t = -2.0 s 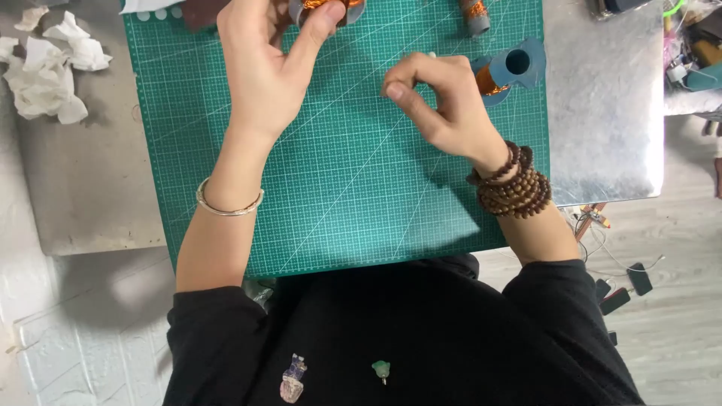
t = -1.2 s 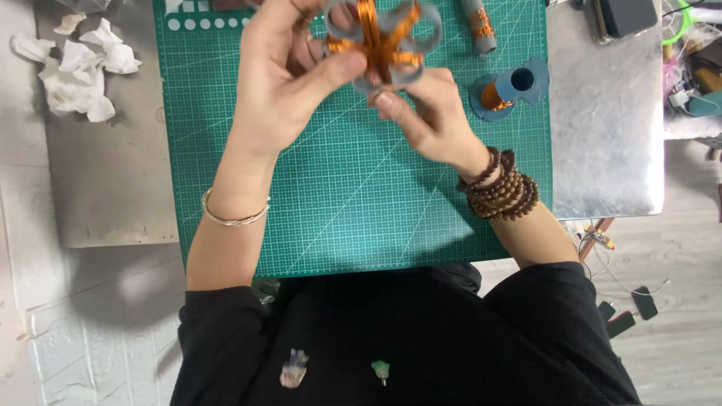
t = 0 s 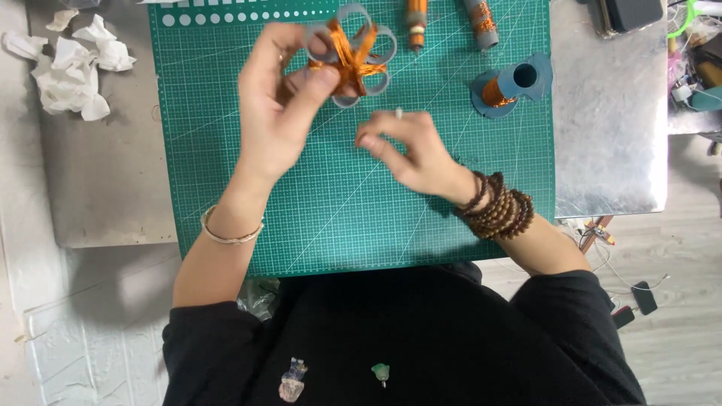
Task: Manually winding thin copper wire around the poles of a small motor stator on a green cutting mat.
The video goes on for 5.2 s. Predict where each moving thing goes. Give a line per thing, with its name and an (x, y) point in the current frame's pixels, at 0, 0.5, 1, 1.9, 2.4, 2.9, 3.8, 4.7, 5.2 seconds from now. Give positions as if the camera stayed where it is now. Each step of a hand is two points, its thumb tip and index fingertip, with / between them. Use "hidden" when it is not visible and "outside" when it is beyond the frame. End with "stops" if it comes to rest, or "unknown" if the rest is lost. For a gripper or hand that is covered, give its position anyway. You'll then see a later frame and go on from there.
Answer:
gray six-ring stator with copper windings: (351, 56) (356, 148) (354, 75) (354, 79) (356, 146) (351, 53) (338, 61) (355, 86) (363, 111)
thin copper wire strand: (358, 135) (389, 106) (370, 127) (359, 132) (378, 118) (367, 114) (372, 91) (386, 99) (390, 86)
copper-wound motor armature with shaft: (416, 16) (479, 29) (493, 29) (474, 23) (450, 38) (437, 53) (464, 83) (447, 58) (469, 82)
left hand: (334, 69)/(322, 52) (351, 144)/(354, 133) (353, 82)/(341, 69) (350, 92)/(334, 76) (343, 142)/(352, 125) (336, 63)/(329, 47) (323, 69)/(327, 57) (340, 90)/(343, 77) (354, 112)/(352, 100)
right hand: (363, 140)/(358, 146) (402, 94)/(395, 102) (374, 129)/(373, 131) (362, 137)/(361, 139) (379, 110)/(381, 118) (375, 121)/(374, 127) (375, 93)/(375, 104) (384, 96)/(381, 110) (401, 81)/(395, 89)

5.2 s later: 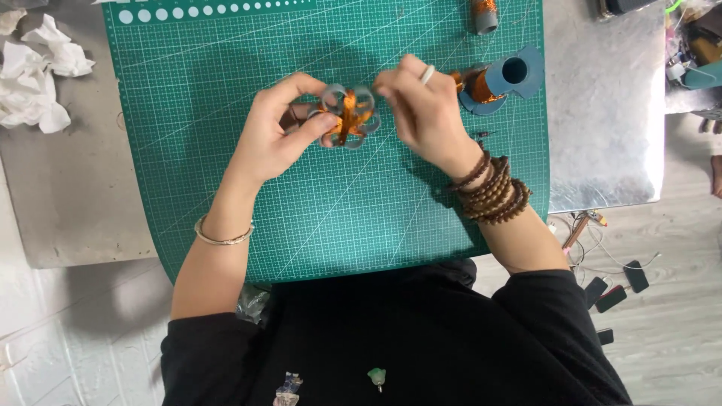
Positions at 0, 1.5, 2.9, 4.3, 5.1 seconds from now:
gray six-ring stator with copper windings: (346, 116) (336, 129) (338, 72) (308, 59) (341, 126)
thin copper wire strand: (375, 88) (366, 95) (369, 94) (352, 103) (375, 99)
copper-wound motor armature with shaft: (460, 81) (446, 60) (460, 84) (347, 101) (392, 30)
left hand: (336, 118)/(334, 105) (342, 114)/(340, 114) (314, 78)/(309, 71) (299, 71)/(282, 66) (343, 107)/(352, 104)
right hand: (386, 83)/(379, 90) (374, 88)/(370, 95) (364, 99)/(369, 110) (361, 107)/(354, 105) (392, 85)/(387, 89)

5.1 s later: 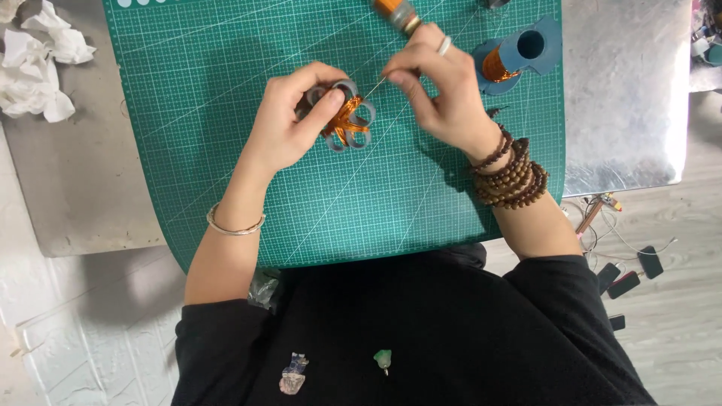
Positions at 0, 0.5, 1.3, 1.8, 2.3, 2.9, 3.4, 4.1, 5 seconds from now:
gray six-ring stator with copper windings: (342, 114) (318, 52) (354, 108) (327, 85) (359, 115) (310, 65) (328, 70) (363, 105) (331, 91)
thin copper wire strand: (377, 85) (342, 103) (368, 67) (364, 81) (372, 69) (406, 95) (388, 76) (401, 48) (393, 67)
copper-wound motor armature with shaft: (393, 10) hidden hidden hidden hidden hidden hidden outside outside
left hand: (343, 93)/(353, 91) (308, 68)/(290, 61) (336, 99)/(340, 84) (330, 78)/(325, 66) (352, 116)/(352, 99) (306, 66)/(295, 55) (329, 69)/(311, 70) (358, 112)/(352, 86) (331, 90)/(325, 70)
right hand: (394, 69)/(389, 74) (355, 109)/(343, 107) (378, 58)/(371, 68) (378, 76)/(381, 86) (380, 61)/(374, 66) (422, 82)/(417, 98) (397, 74)/(398, 77) (410, 40)/(403, 47) (403, 85)/(386, 72)

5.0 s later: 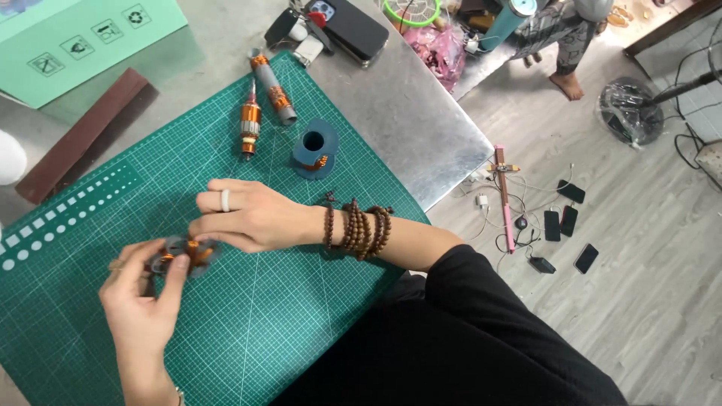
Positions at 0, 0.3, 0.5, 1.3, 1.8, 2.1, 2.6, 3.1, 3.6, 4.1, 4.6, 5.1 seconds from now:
gray six-ring stator with copper windings: (183, 256) (203, 258) (174, 245) (194, 266) (176, 247) (190, 255) (200, 263) (138, 242) (133, 253) (177, 269) (206, 264) (167, 257)
thin copper wire strand: (193, 230) (188, 220) (199, 234) (185, 229) (196, 254) (198, 220) (197, 242) (195, 260) (196, 256) (200, 234) (201, 227) (198, 249)
copper-wound motor armature with shaft: (250, 122) (240, 125) (233, 131) (244, 169) (251, 186) (265, 184) (244, 184) (238, 192) (260, 171) (260, 182) (268, 191) (241, 185)
left hand: (182, 256)/(168, 244) (194, 259)/(188, 249) (159, 249)/(150, 242) (177, 265)/(178, 257) (187, 246)/(167, 241) (168, 258)/(170, 248) (195, 262)/(194, 250) (142, 247)/(126, 244) (121, 265)/(112, 261) (154, 276)/(167, 257) (193, 264)/(195, 256) (162, 256)/(154, 243)
right hand: (204, 240)/(195, 233) (191, 219)/(186, 219) (198, 240)/(202, 247) (186, 223)/(192, 224) (198, 256)/(203, 254) (205, 219)/(201, 231) (196, 235)/(202, 236) (196, 261)/(204, 260) (202, 253)/(208, 260) (199, 237)/(205, 241) (203, 220)/(213, 221) (199, 247)/(210, 247)

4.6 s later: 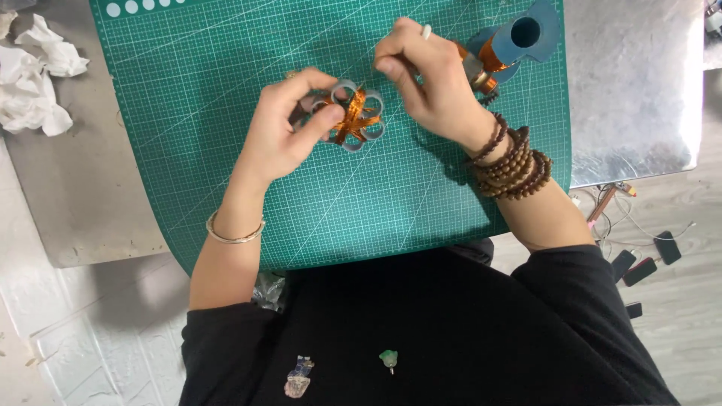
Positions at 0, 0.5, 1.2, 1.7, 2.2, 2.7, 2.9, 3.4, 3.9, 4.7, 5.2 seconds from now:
gray six-ring stator with copper windings: (351, 115) (321, 84) (330, 81) (295, 72) (327, 75) (317, 85) (312, 61) (359, 128) (323, 81) (322, 83) (348, 124)
thin copper wire strand: (373, 70) (354, 93) (359, 87) (343, 108) (350, 114) (359, 109) (332, 130) (373, 73) (352, 125) (351, 125) (373, 122)
copper-wound motor armature with shaft: (473, 68) (445, 42) (450, 47) (427, 53) hidden hidden hidden hidden hidden hidden hidden
left hand: (341, 106)/(344, 99) (319, 80)/(315, 61) (334, 91)/(319, 76) (273, 79)/(278, 53) (332, 82)/(318, 70) (299, 97)/(299, 77) (309, 75)/(292, 63) (352, 127)/(351, 114) (330, 86)/(319, 72) (299, 85)/(304, 67) (353, 125)/(346, 113)
right hand: (384, 62)/(385, 69) (360, 92)/(363, 98) (364, 86)/(370, 93) (350, 105)/(351, 114) (354, 111)/(359, 114) (358, 106)/(364, 118) (337, 138)/(340, 135) (382, 62)/(383, 69) (356, 125)/(360, 131) (357, 132)/(359, 134) (374, 117)/(384, 122)

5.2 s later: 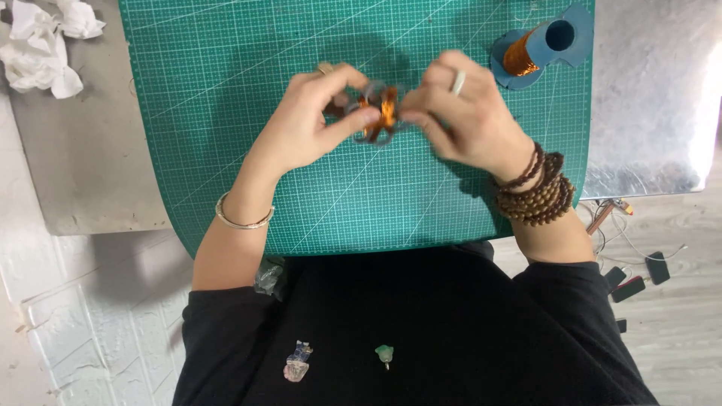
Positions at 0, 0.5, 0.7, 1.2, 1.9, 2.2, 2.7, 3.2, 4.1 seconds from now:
gray six-ring stator with copper windings: (373, 113) (349, 70) (356, 62) (362, 72) (335, 42) (376, 120) (347, 55) (386, 116) (348, 45)
thin copper wire strand: (400, 113) (377, 109) (366, 120) (385, 115) (364, 133) (402, 91) (358, 122) (403, 92) (387, 103)
left hand: (379, 115)/(372, 101) (326, 74)/(330, 52) (338, 69)/(333, 53) (365, 82)/(354, 64) (322, 52)/(312, 33) (380, 121)/(383, 99) (332, 64)/(322, 51) (385, 118)/(383, 100) (348, 57)/(331, 41)
right hand: (402, 108)/(411, 114) (380, 112)/(382, 118) (370, 137)/(369, 130) (393, 115)/(404, 128) (372, 145)/(370, 145) (421, 76)/(413, 92) (367, 139)/(364, 144) (409, 89)/(410, 91) (391, 114)/(401, 121)

